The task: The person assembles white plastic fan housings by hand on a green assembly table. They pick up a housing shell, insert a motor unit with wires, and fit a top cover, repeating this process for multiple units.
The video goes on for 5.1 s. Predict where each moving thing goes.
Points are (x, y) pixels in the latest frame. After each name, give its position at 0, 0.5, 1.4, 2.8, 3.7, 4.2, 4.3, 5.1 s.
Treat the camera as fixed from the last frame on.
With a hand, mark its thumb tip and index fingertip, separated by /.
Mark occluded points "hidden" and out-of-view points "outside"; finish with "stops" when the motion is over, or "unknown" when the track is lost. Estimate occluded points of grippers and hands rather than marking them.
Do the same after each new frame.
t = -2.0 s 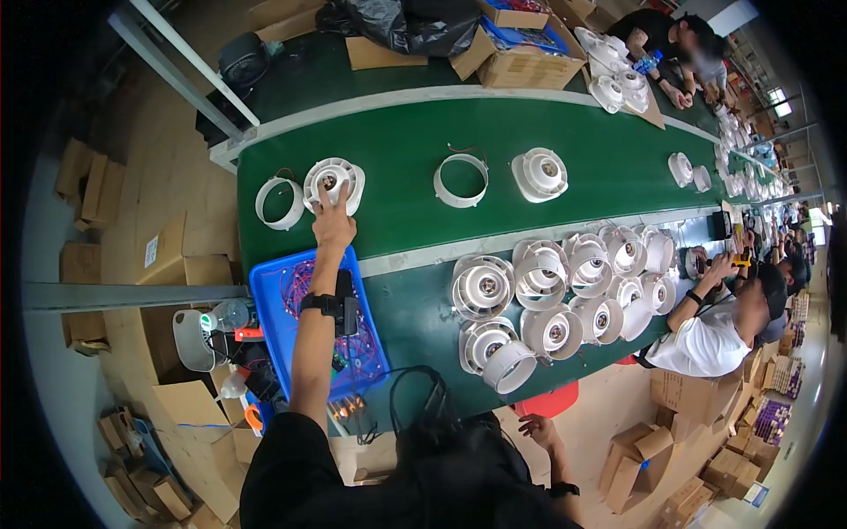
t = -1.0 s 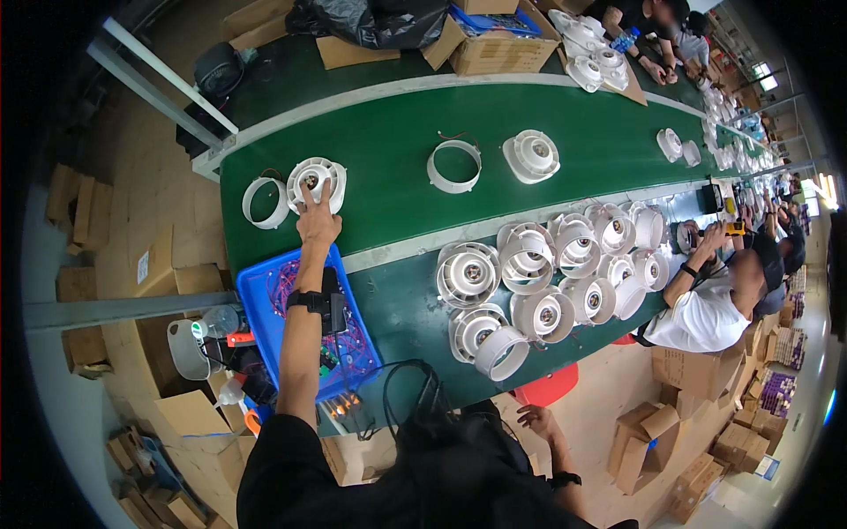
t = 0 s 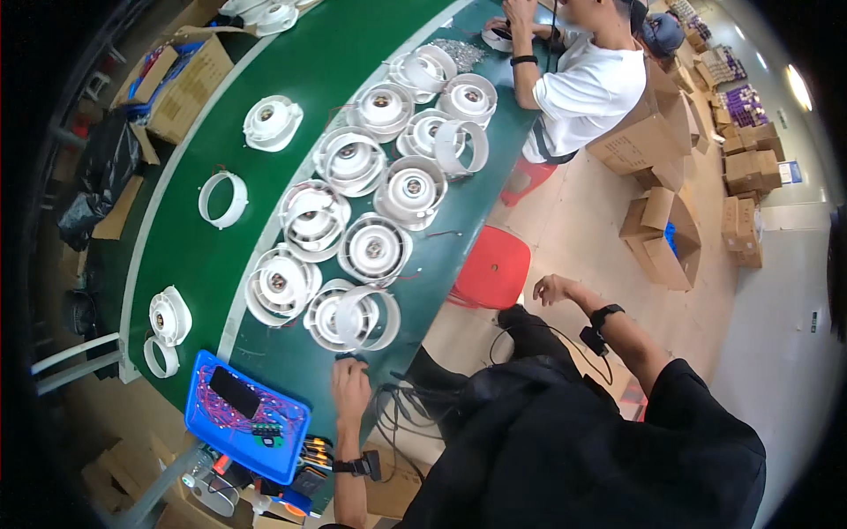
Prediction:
white plastic ring shell: (368, 319) (368, 319) (368, 319) (368, 319) (368, 319) (368, 319) (368, 319) (313, 355)
red plastic stool: (490, 267) (477, 270) (407, 354) (407, 354) hidden hidden hidden hidden
left hand: (363, 375)/(362, 367) (334, 389)/(322, 383) (369, 367)/(361, 361) (389, 411)/(389, 412) (420, 353)/(412, 355) (419, 411)/(413, 406) (397, 394)/(385, 388) (288, 372)/(274, 352)
right hand: (545, 296)/(536, 301) (475, 244)/(481, 227) (481, 217)/(484, 219) unknown

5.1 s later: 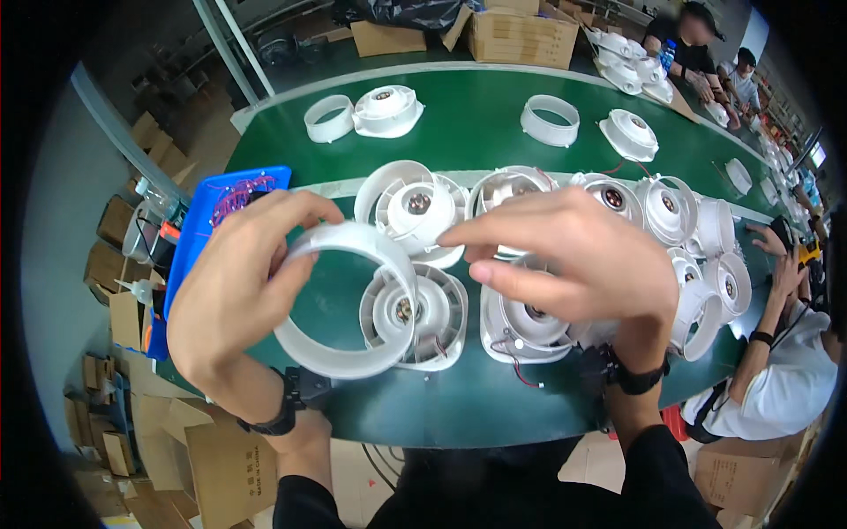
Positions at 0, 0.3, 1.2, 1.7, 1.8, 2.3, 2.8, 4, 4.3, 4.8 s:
white plastic ring shell: (344, 300) (348, 252) (527, 137) (506, 126) (531, 125) (350, 262) (344, 278) (332, 313) (362, 237) (443, 159)
white fan motor base: (414, 315) (414, 315) (414, 315) (466, 307) (437, 312) (399, 339) (417, 362) (415, 343) stops
left hand: (296, 263)/(322, 225) (301, 248)/(324, 183) (399, 220)/(365, 77) (458, 361)/(486, 297) (438, 365)/(454, 297) (375, 383)/(327, 315) (403, 410)/(386, 381) (384, 399)/(390, 373) (328, 377)/(336, 363) (334, 88)/(290, 35)
right hand: (484, 274)/(463, 242) (452, 297)/(418, 197) (613, 114)/(570, 69) (639, 127)/(615, 70) (674, 171)/(644, 42) (391, 286)/(395, 158) (372, 310)/(367, 196) (373, 361)/(358, 231) (461, 239)/(466, 132) (478, 188)/(477, 127)

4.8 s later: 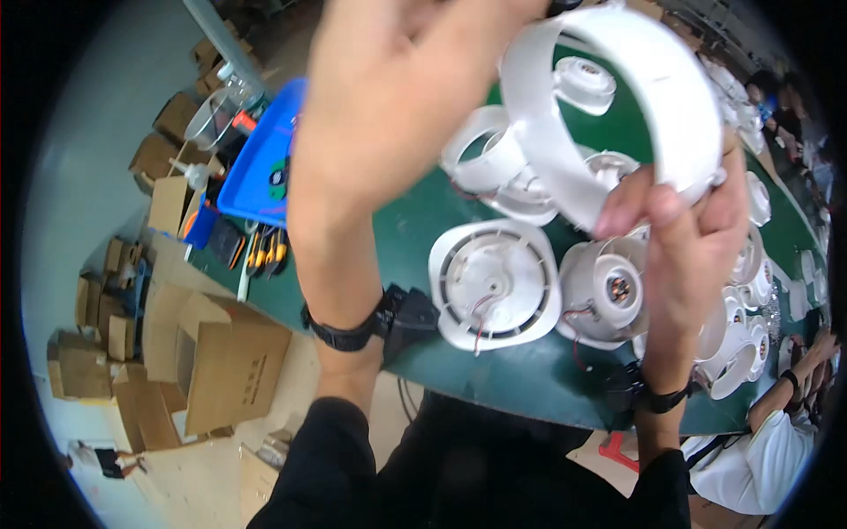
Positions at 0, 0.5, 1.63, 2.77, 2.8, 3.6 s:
white plastic ring shell: (613, 122) (714, 97) (739, 118) (715, 195) (720, 197) (722, 105)
left hand: (575, 16)/outside (646, 172)/(616, 68) (665, 225)/(625, 76) (625, 245)/(570, 167) (633, 229)/(570, 168) (602, 210)/(621, 70)
right hand: (675, 157)/(658, 108) (666, 171)/(643, 190) (691, 251)/(696, 237) (652, 264)/(660, 223) (654, 255)/(667, 232) (756, 164)/(723, 160)

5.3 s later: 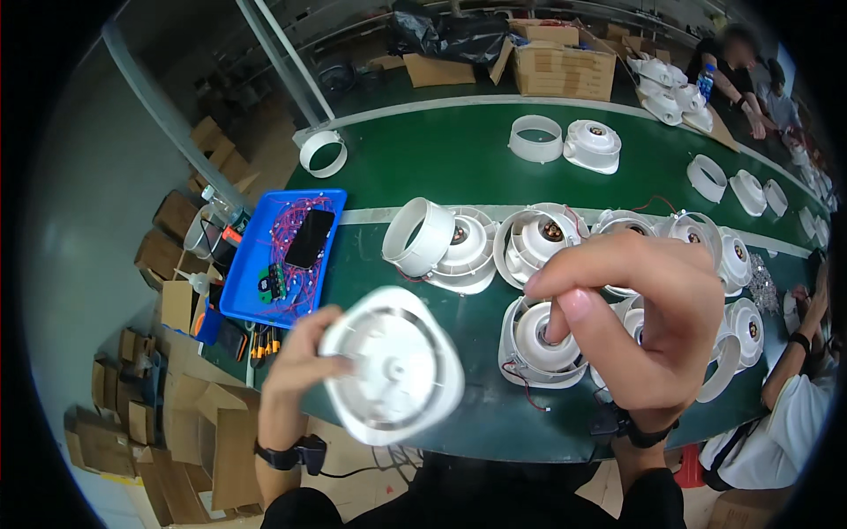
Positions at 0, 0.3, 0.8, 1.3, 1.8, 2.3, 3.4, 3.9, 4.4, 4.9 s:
white plastic ring shell: (323, 153) (331, 142) (335, 136) (348, 141) (382, 155) stops
white fan motor base: (390, 365) (353, 144) (391, 157) (391, 157) (402, 154) (418, 168) (447, 153) stops
white plastic ring shell with red wire: (417, 237) (417, 237) (417, 237) (417, 237) (417, 237) (417, 237) (336, 168) (476, 352) (531, 256) (519, 293)
left hand: (359, 365)/(358, 330) (319, 169)/(323, 170) (357, 143)/(339, 141) (345, 160)/(340, 137) (391, 161)/(393, 141) (387, 180)/(384, 162) (317, 189)/(333, 164) (362, 366)/(360, 338) (454, 231)/(454, 136) (480, 384)/(491, 232)
right hand: (582, 294)/(547, 288) (560, 298)/(533, 290) (549, 259)/(532, 243) (530, 277)/(517, 263) (517, 302)/(503, 284) (524, 335)/(524, 311) (537, 299)/(513, 267) (470, 361)/(523, 355) (545, 252)/(560, 292) (585, 288)/(607, 320)

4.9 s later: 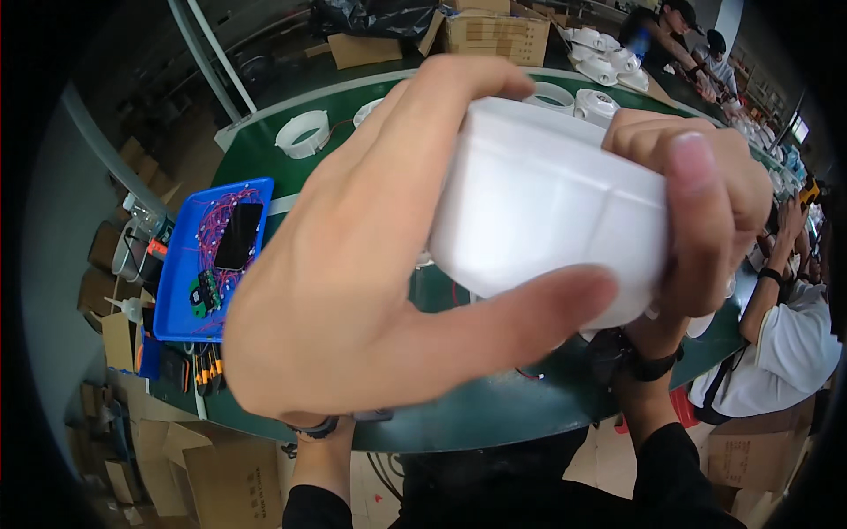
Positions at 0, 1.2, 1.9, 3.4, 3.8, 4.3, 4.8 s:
white plastic ring shell with red wire: (549, 212) (482, 242) (493, 143) (482, 155) (519, 152) (529, 184) (544, 146)
left hand: (513, 354)/(489, 146) (458, 360)/(483, 207) (502, 196)/(474, 62) (376, 153)/(409, 58) (363, 96)/(370, 67) (521, 260)/(402, 20) (458, 347)/outside
right hand: (650, 181)/(654, 236) (491, 212)/(537, 251) (521, 75)/(516, 129) (512, 104)/(495, 122) (559, 89)/(546, 146) (579, 272)/(610, 250) (659, 76)/(585, 11)

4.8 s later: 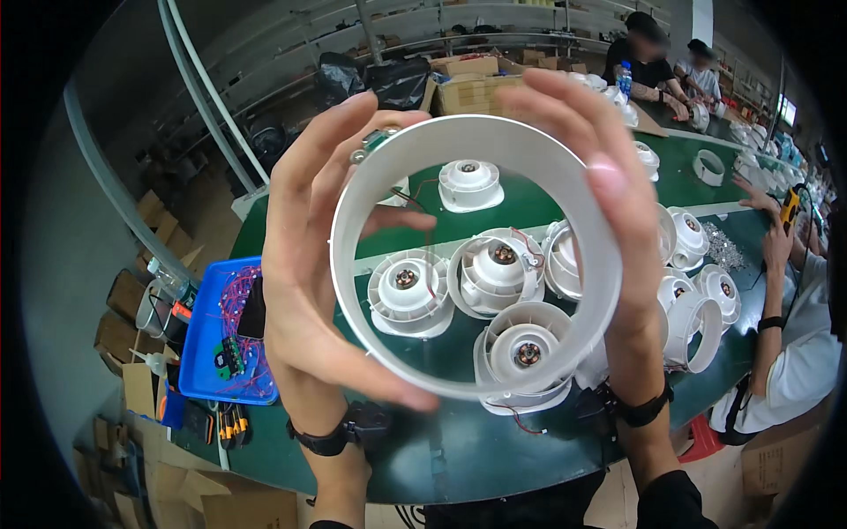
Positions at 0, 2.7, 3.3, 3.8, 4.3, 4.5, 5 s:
white plastic ring shell with red wire: (474, 258) (367, 181) (374, 186) (446, 180) (420, 201) (437, 191) (482, 188)
left hand: (425, 413)/(339, 95) (252, 203)/(236, 117) (210, 210)/(253, 108) (392, 193)/(318, 98) (412, 277)/(360, 235) (397, 187)/(384, 175) (498, 230)/(408, 111)
right hand: (581, 159)/(523, 96) (414, 233)/(431, 129) (446, 240)/(507, 86) (489, 221)/(534, 87) (484, 235)/(498, 156) (479, 201)/(498, 129) (559, 137)/(539, 122)

